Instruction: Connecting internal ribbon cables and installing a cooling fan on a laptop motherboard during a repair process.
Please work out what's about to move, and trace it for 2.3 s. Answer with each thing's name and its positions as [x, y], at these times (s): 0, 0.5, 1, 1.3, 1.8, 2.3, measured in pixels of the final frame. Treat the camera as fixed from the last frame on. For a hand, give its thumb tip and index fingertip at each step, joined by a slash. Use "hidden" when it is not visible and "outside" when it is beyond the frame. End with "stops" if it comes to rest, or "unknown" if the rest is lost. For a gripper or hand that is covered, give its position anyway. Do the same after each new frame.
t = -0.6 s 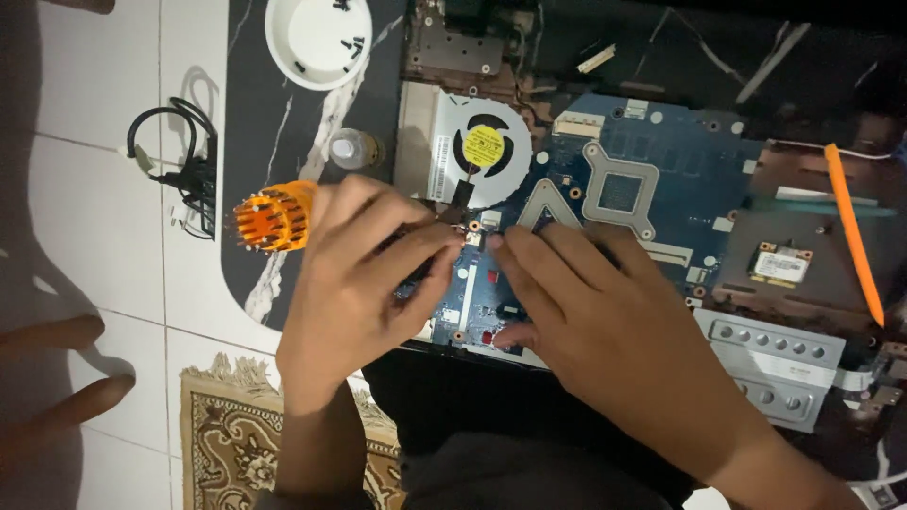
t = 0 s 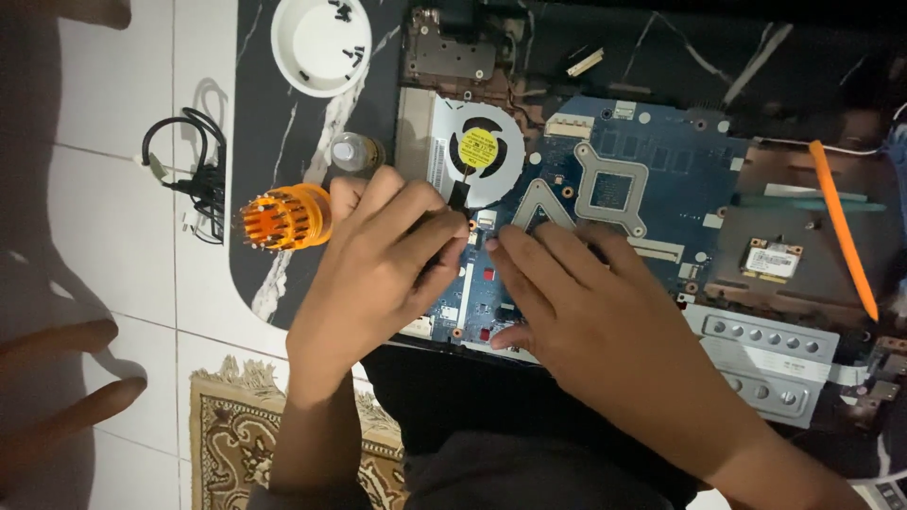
fan cable with white connector: [462, 215] [466, 220] [465, 225] [464, 227] [469, 231] [483, 235]
left hand: [464, 231]/[456, 232] [463, 234]/[463, 229] [465, 240]/[463, 229] [444, 232]/[459, 233] [450, 227]/[469, 225] [463, 228]/[479, 233]
right hand: [488, 340]/[502, 248] [484, 343]/[501, 246] [489, 345]/[500, 252] [494, 344]/[499, 253] [501, 340]/[501, 253] [512, 339]/[508, 256]

